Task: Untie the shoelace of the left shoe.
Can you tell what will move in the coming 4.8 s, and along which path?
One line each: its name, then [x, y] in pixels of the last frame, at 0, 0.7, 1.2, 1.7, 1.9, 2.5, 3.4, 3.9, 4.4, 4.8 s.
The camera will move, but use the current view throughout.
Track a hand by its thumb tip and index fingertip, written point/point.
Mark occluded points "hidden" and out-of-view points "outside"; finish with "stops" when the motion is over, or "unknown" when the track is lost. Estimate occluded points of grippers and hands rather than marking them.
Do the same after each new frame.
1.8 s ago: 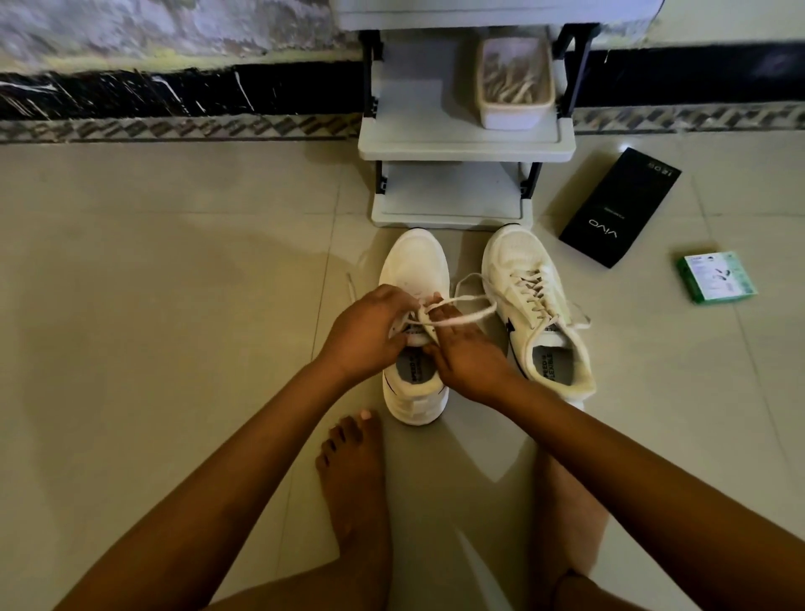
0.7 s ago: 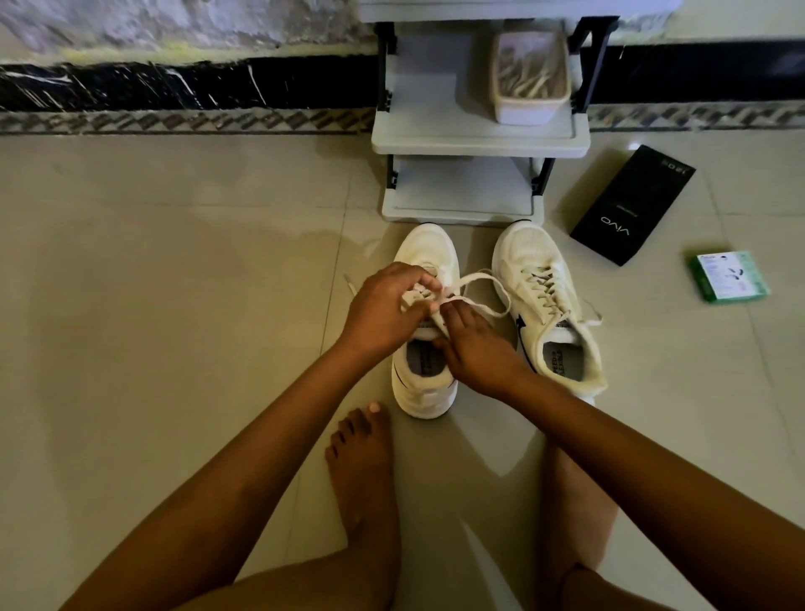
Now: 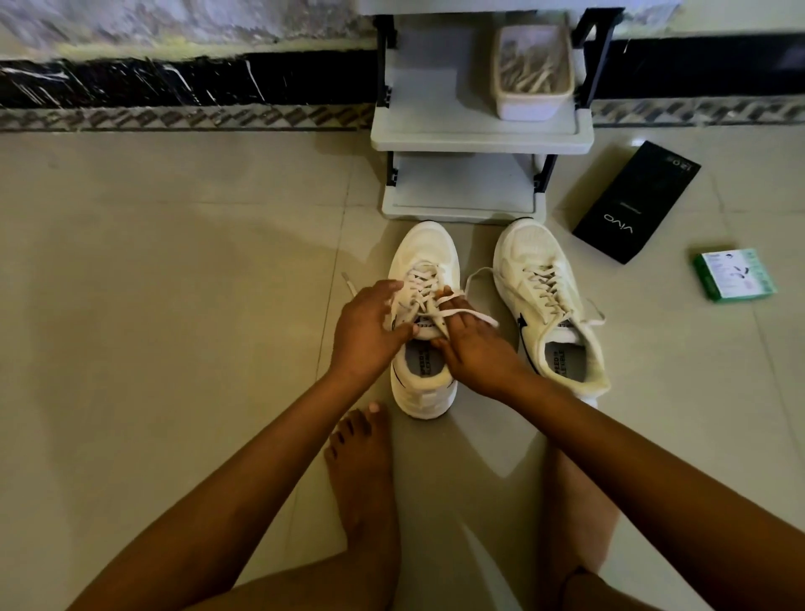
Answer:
white shoelace: [430, 300] [430, 301] [429, 301] [431, 298] [427, 293] [418, 282] [419, 283] [423, 285] [420, 288] [416, 291]
left hand: [415, 326]/[403, 286] [415, 313]/[416, 294] [416, 315]/[417, 302] [430, 321]/[427, 313] [427, 300]/[425, 301] [417, 340]/[415, 296] [420, 338]/[411, 315] [426, 340]/[411, 310] [434, 339]/[419, 311] [433, 333]/[409, 320]
right hand: [431, 335]/[437, 289] [431, 332]/[439, 287] [432, 333]/[438, 285] [432, 333]/[434, 284] [431, 333]/[437, 290] [432, 332]/[436, 303] [434, 333]/[440, 321] [425, 319]/[422, 296] [416, 315]/[411, 304] [419, 305]/[421, 306]

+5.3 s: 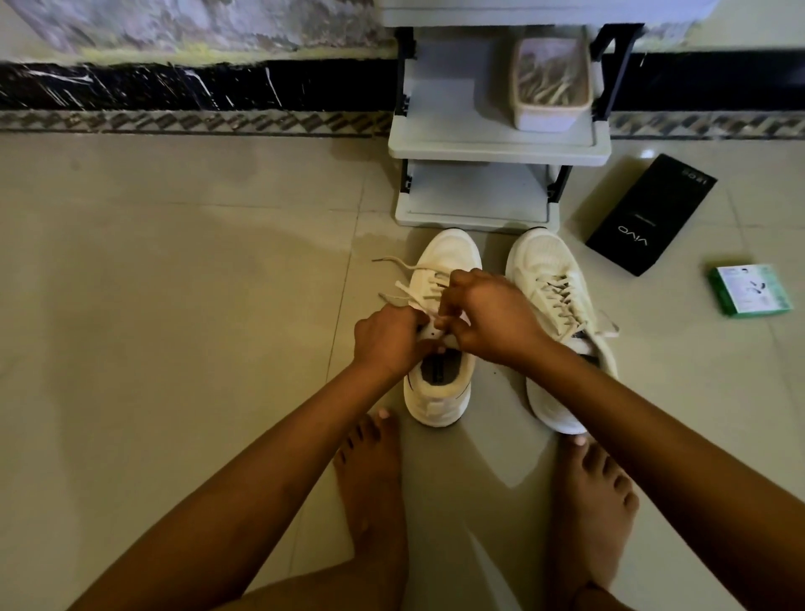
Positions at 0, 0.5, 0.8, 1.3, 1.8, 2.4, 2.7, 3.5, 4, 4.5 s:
white shoelace: [430, 296] [430, 300] [418, 289] [436, 293] [436, 294] [444, 289] stops
left hand: [444, 334]/[422, 321] [447, 329]/[428, 312] [447, 333]/[427, 319] [447, 331]/[424, 321] [452, 332]/[429, 316] [449, 342]/[428, 310] [415, 319]/[418, 323] [441, 306]/[442, 299] [440, 308]/[439, 301] [439, 308]/[436, 303]
right hand: [433, 327]/[439, 314] [456, 358]/[458, 334] [418, 299]/[411, 291] [434, 326]/[430, 315] [449, 326]/[443, 313] [456, 335]/[468, 266] [462, 317]/[463, 286] [449, 338]/[466, 292] [447, 340]/[463, 294] [446, 340]/[458, 295]

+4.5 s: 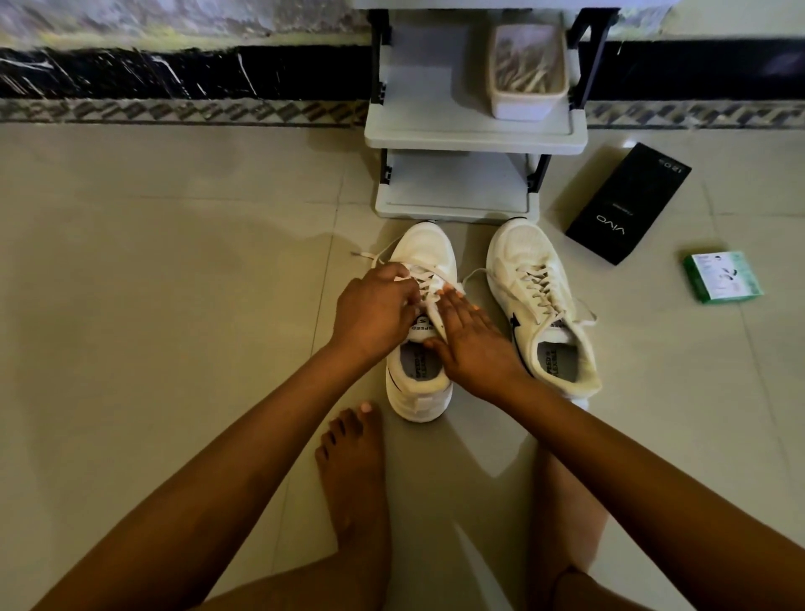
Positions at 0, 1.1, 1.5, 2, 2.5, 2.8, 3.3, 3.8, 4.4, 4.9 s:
white shoelace: [425, 283] [428, 291] [435, 286] [443, 286] [444, 297] [438, 296] [434, 292] [444, 287] [431, 289] [430, 294]
left hand: [419, 300]/[417, 295] [415, 304]/[419, 295] [424, 310]/[430, 292] [437, 287]/[438, 284] [452, 262]/[454, 275] [415, 321]/[421, 298] [422, 309]/[429, 287] [438, 290]/[445, 289] [418, 295]/[421, 296] [412, 320]/[388, 287]

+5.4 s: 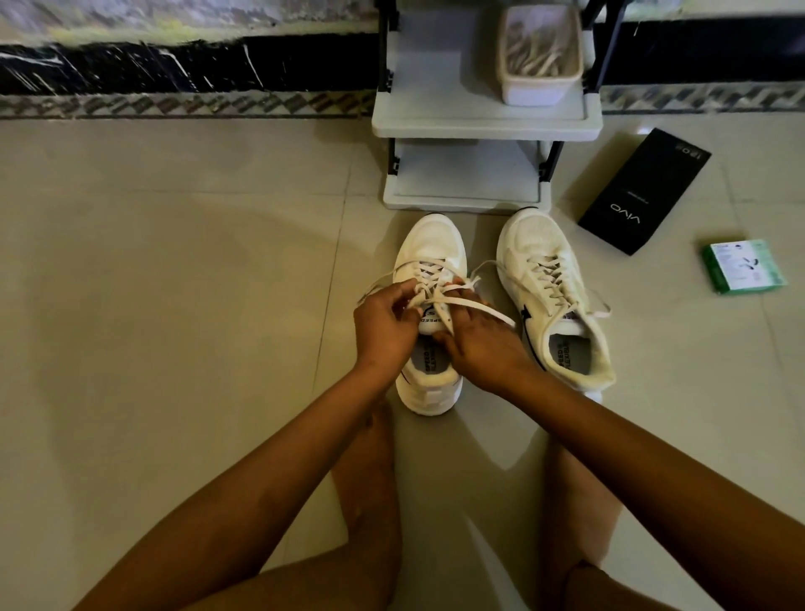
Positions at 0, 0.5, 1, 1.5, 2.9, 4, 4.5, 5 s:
white shoelace: [435, 289] [435, 289] [435, 291] [442, 283] [427, 274] [429, 276] [430, 277] [427, 269]
left hand: [415, 305]/[413, 278] [419, 307]/[403, 286] [414, 302]/[410, 292] [439, 290]/[437, 291] [442, 339]/[427, 297] [446, 334]/[421, 307] [442, 332]/[419, 303] [441, 334]/[418, 300]
right hand: [432, 326]/[446, 279] [432, 328]/[446, 281] [432, 328]/[446, 279] [433, 328]/[447, 282] [431, 302]/[433, 287] [440, 300]/[436, 283] [434, 307]/[433, 281] [425, 272]/[422, 268]

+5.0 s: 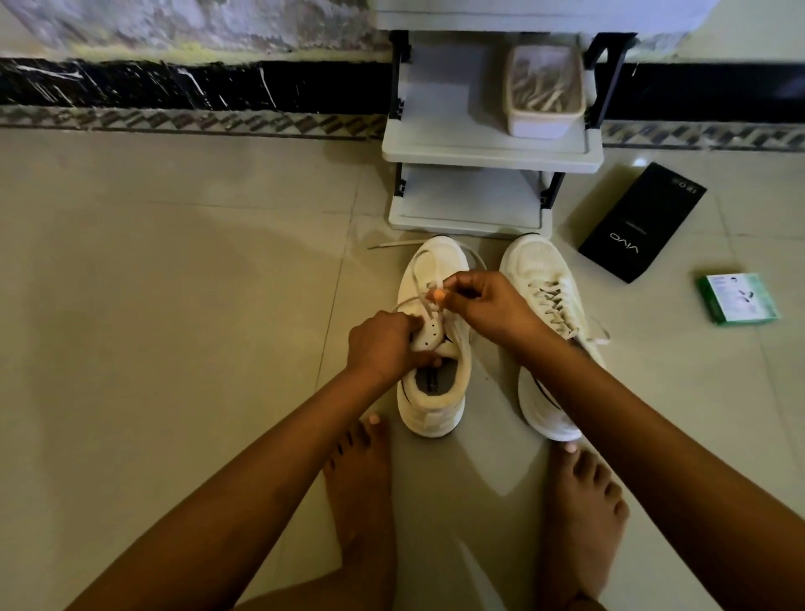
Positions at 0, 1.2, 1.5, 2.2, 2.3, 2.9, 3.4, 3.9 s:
white shoelace: [431, 291] [426, 301] [428, 302] [435, 301] [435, 300] [412, 267] [439, 287] [438, 290]
left hand: [442, 355]/[421, 321] [434, 356]/[412, 333] [439, 358]/[415, 339] [448, 353]/[425, 331] [447, 352]/[427, 328] [450, 352]/[422, 325] [421, 326]/[415, 324] [430, 317]/[436, 290]
right hand: [430, 294]/[427, 290] [420, 304]/[414, 303] [438, 337]/[428, 302] [443, 337]/[437, 302] [446, 327]/[437, 301] [406, 238]/[401, 235] [464, 319]/[460, 282] [442, 349]/[451, 298]

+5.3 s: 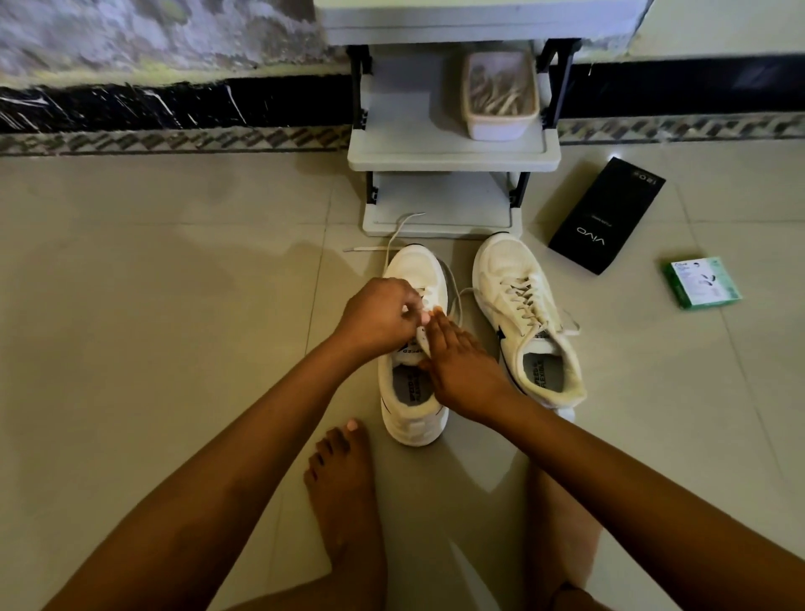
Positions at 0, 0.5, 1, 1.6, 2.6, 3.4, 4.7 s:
white shoelace: [421, 301] [423, 308] [424, 312] [424, 312] [422, 320] [421, 321] [421, 305]
left hand: [424, 307]/[420, 306] [410, 314]/[411, 312] [406, 317]/[409, 318] [406, 312]/[405, 313] [400, 336]/[410, 316] [395, 329]/[395, 317] [412, 316]/[413, 298]

